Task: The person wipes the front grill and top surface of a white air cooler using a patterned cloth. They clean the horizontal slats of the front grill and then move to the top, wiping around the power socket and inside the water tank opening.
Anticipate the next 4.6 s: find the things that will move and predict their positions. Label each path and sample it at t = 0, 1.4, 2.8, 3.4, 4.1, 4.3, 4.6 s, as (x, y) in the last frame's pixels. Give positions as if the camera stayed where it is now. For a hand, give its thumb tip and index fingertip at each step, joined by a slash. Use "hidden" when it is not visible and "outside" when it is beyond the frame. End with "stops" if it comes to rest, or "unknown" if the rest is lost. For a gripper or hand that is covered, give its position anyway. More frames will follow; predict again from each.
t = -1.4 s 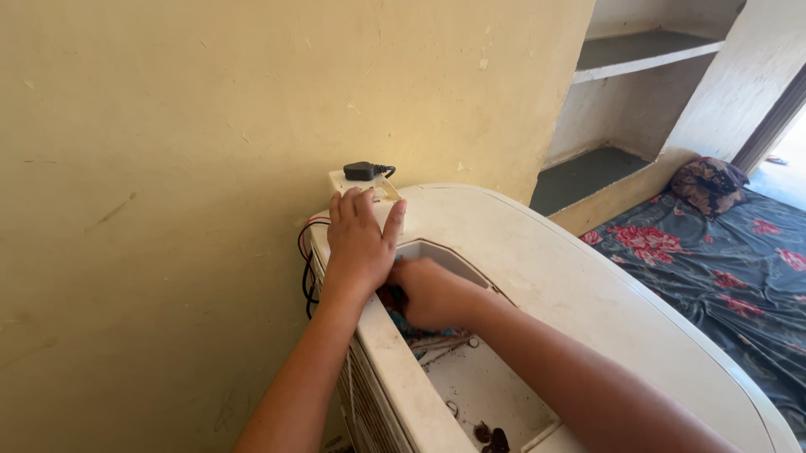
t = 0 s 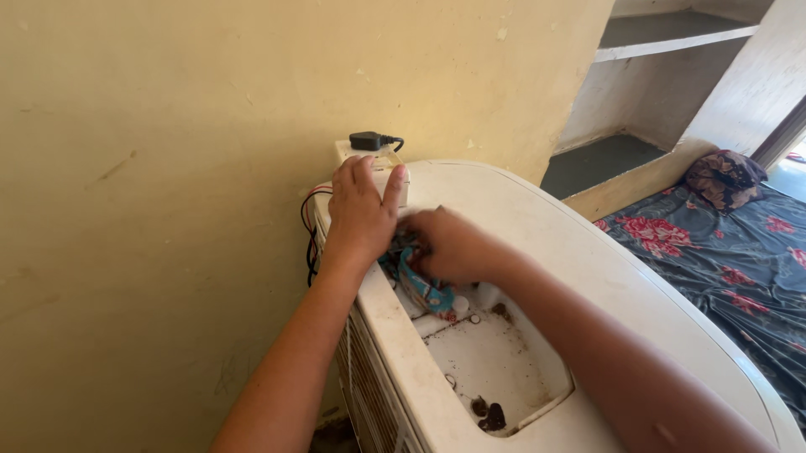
blue and red patterned cloth: (423, 282) (425, 311) (421, 278) (405, 306) (413, 304) (436, 285) (435, 311)
left hand: (403, 172)/(370, 158) (403, 177)/(372, 161) (398, 177)/(371, 160) (391, 168)/(369, 157) (376, 160)/(357, 155) (377, 160)/(355, 150) (380, 162)/(363, 148)
right hand: (417, 266)/(398, 250) (434, 282)/(400, 290) (405, 261)/(393, 255) (404, 263)/(391, 259) (409, 280)/(406, 284) (428, 263)/(408, 262) (427, 283)/(416, 292)

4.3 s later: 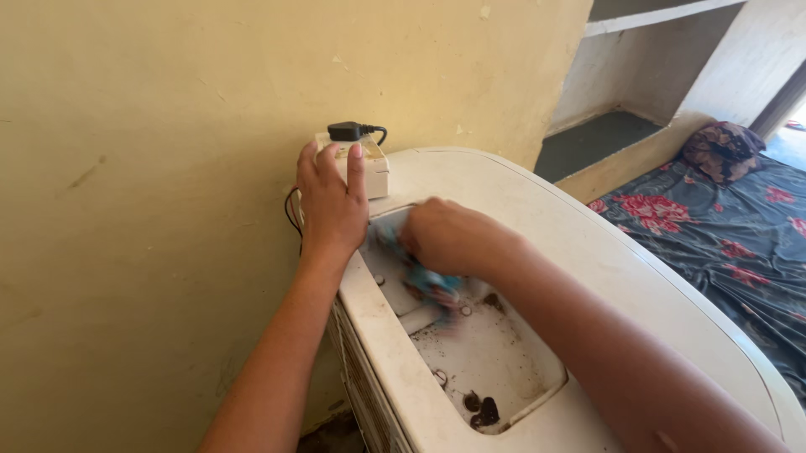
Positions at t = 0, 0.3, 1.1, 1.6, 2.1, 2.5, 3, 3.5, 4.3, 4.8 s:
blue and red patterned cloth: (427, 279) (427, 305) (423, 257) (441, 267) (451, 298) (472, 278) (467, 304) (453, 328) (442, 325) (451, 366)
left hand: (357, 153)/(335, 144) (360, 154)/(343, 141) (367, 158)/(343, 148) (374, 162)/(350, 155) (377, 161)/(352, 156) (376, 164)/(353, 160) (378, 161)/(356, 157) (375, 166)/(360, 159) stops
right hand: (416, 257)/(397, 257) (417, 278)/(406, 287) (420, 231)/(395, 232) (438, 237)/(438, 239) (434, 271)/(438, 271) (483, 249)/(468, 254) (489, 342)/(489, 336) (477, 303)/(449, 285) (481, 321)/(429, 298) (485, 373)/(465, 375)

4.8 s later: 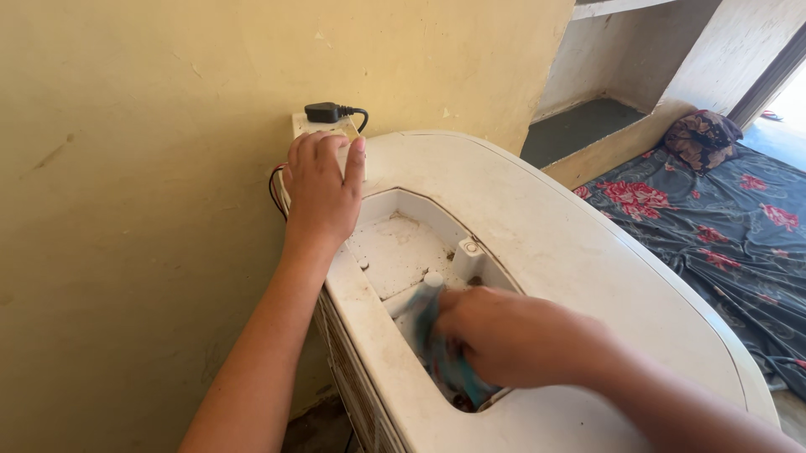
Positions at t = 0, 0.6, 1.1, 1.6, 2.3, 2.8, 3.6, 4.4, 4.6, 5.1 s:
blue and red patterned cloth: (441, 346) (455, 321) (446, 342) (454, 310) (459, 376) (450, 316) (417, 283) (342, 300) (362, 333) (361, 341)
left hand: (362, 146)/(345, 144) (362, 146)/(347, 144) (362, 145)/(351, 148) (364, 149)/(353, 151) (372, 153)/(362, 157) (371, 153)/(362, 158) (365, 148)/(357, 155) (360, 144)/(351, 148) stops
right hand: (475, 352)/(454, 355) (492, 319)/(457, 297) (468, 320)/(438, 306) (495, 299)/(443, 282) (508, 378)/(472, 375) (509, 334)/(468, 331) (467, 294)/(444, 277) (402, 346)/(325, 327) (427, 371)/(369, 361) (416, 367)/(375, 359)

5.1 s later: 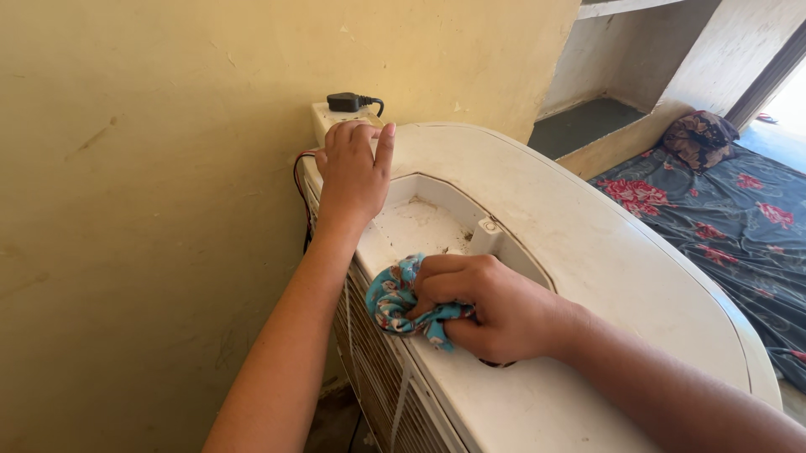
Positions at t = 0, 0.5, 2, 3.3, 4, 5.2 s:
blue and red patterned cloth: (405, 302) (400, 295) (441, 246) (398, 245) (433, 246) (498, 291)
left hand: (393, 131)/(381, 137) (392, 131)/(379, 136) (418, 154)/(394, 145) (409, 148)/(397, 154) (409, 147)/(400, 156) (400, 138)/(391, 172)
right hand: (455, 325)/(418, 318) (444, 319)/(411, 309) (470, 269)/(441, 225) (403, 253)/(403, 237) (447, 240)/(439, 247) (492, 267)/(486, 264)

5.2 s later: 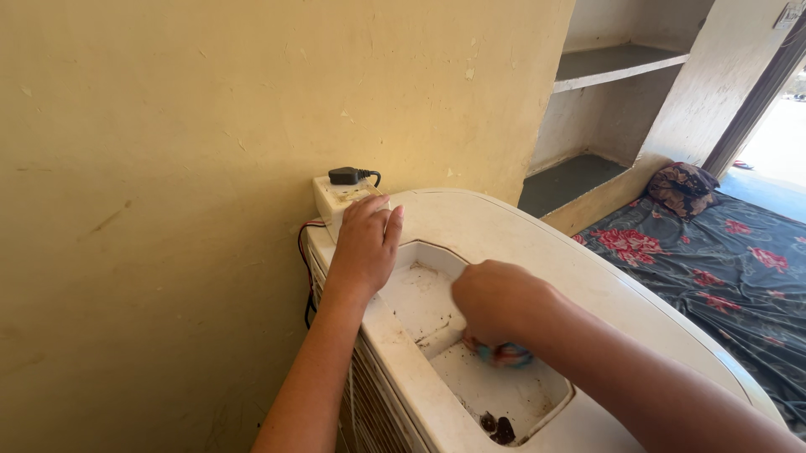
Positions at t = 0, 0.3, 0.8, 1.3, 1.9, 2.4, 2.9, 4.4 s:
blue and red patterned cloth: (500, 350) (491, 374) (478, 377) (463, 386) (484, 375) (451, 344) (551, 309) (655, 388)
left hand: (401, 207)/(393, 236) (400, 209)/(391, 237) (397, 209)/(395, 229) (394, 209)/(397, 225) (395, 208)/(398, 221) (394, 212)/(397, 224) (396, 211)/(394, 220) (627, 437)/(539, 373)
right hand: (493, 326)/(487, 322) (470, 342)/(471, 340) (473, 348)/(474, 346) (458, 366)/(446, 358) (481, 350)/(469, 350) (464, 318)/(448, 313) (596, 294)/(545, 265) (685, 449)/(652, 393)

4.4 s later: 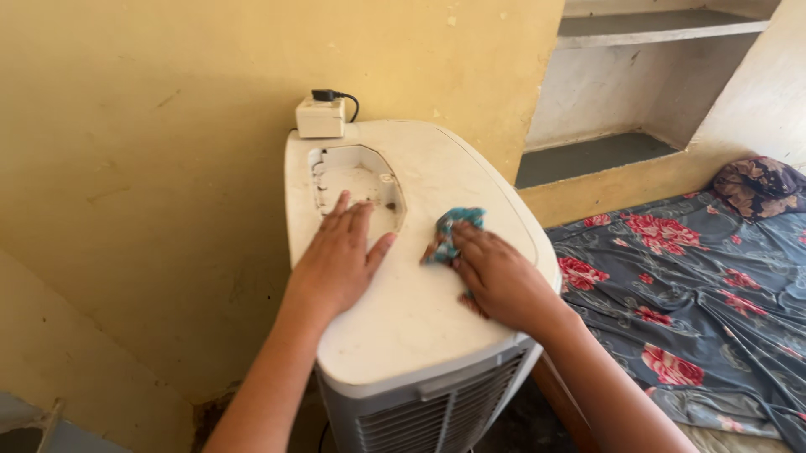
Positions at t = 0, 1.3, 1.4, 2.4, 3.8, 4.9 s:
blue and red patterned cloth: (453, 234) (471, 202) (471, 208) (484, 229) (493, 224) (482, 204)
left hand: (393, 236)/(365, 203) (485, 191)/(448, 170) (488, 193)/(447, 173) (471, 187)/(443, 174) stops
right hand: (459, 274)/(456, 241) (474, 198)/(453, 178) (478, 202)/(454, 182) (479, 215)/(471, 216) (482, 205)/(472, 201) (479, 183)/(474, 183)

